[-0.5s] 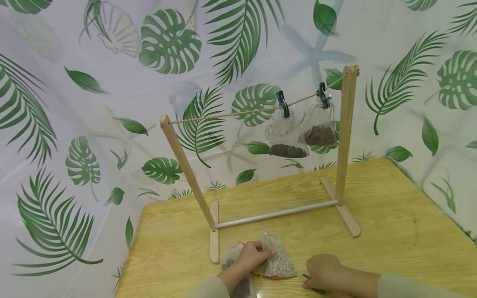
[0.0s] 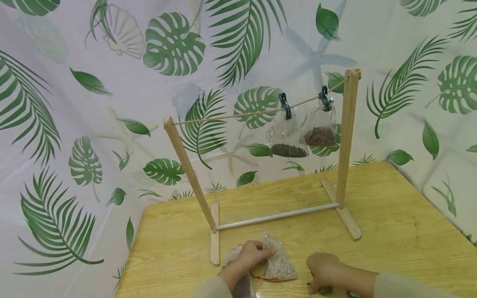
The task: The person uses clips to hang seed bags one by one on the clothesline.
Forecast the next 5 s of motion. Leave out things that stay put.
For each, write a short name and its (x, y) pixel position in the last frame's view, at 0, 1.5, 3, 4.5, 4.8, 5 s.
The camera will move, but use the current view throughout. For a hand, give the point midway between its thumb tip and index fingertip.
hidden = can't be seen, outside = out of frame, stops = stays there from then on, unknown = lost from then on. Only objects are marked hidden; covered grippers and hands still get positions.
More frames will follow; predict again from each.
clear bag of pale seeds: (278, 260) (272, 241) (253, 178) (256, 147) stops
dark green clip: (324, 289) (308, 216) (284, 133) (254, 109) (254, 114) (250, 108)
left hand: (276, 245) (275, 221) (256, 158) (255, 123) stops
right hand: (314, 274) (301, 218) (279, 143) (249, 111) (249, 114) (249, 116)

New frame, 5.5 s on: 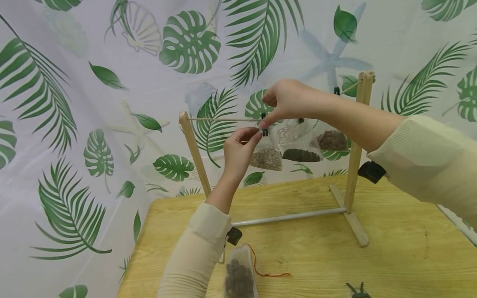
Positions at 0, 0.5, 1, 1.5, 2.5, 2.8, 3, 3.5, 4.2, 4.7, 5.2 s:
bag of dark seeds with red drawstring: (239, 275) (239, 275) (239, 275) (239, 275) (239, 275) (239, 275) (239, 275) (242, 272) (241, 273) (245, 272) (249, 256)
dark green clip: (359, 292) (359, 292) (359, 292) (359, 292) (359, 292) (359, 292) (359, 292) (361, 294) (335, 269) (316, 255) (298, 235)
left hand: (266, 133) (260, 145) (264, 171) (262, 196) (245, 238) (244, 240) (243, 244) (242, 245) (246, 244) (253, 241) (253, 231)
right hand: (266, 118) (274, 129) (273, 155) (285, 184) (331, 257) (342, 264) (345, 268) (345, 277) (330, 261) (314, 253) (297, 237)

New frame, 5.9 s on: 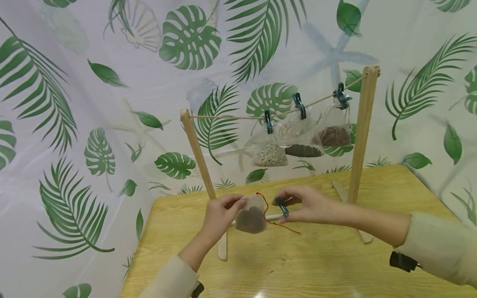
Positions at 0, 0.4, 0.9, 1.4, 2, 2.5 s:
bag of dark seeds with red drawstring: (251, 214) (250, 195) (237, 163) (234, 150) (231, 147) (231, 146)
dark green clip: (282, 206) (266, 188) (252, 171) (239, 119) (227, 107) (228, 116)
left hand: (254, 196) (251, 174) (236, 141) (231, 127) (230, 124) (230, 121)
right hand: (280, 208) (266, 191) (253, 176) (242, 131) (230, 105) (228, 113)

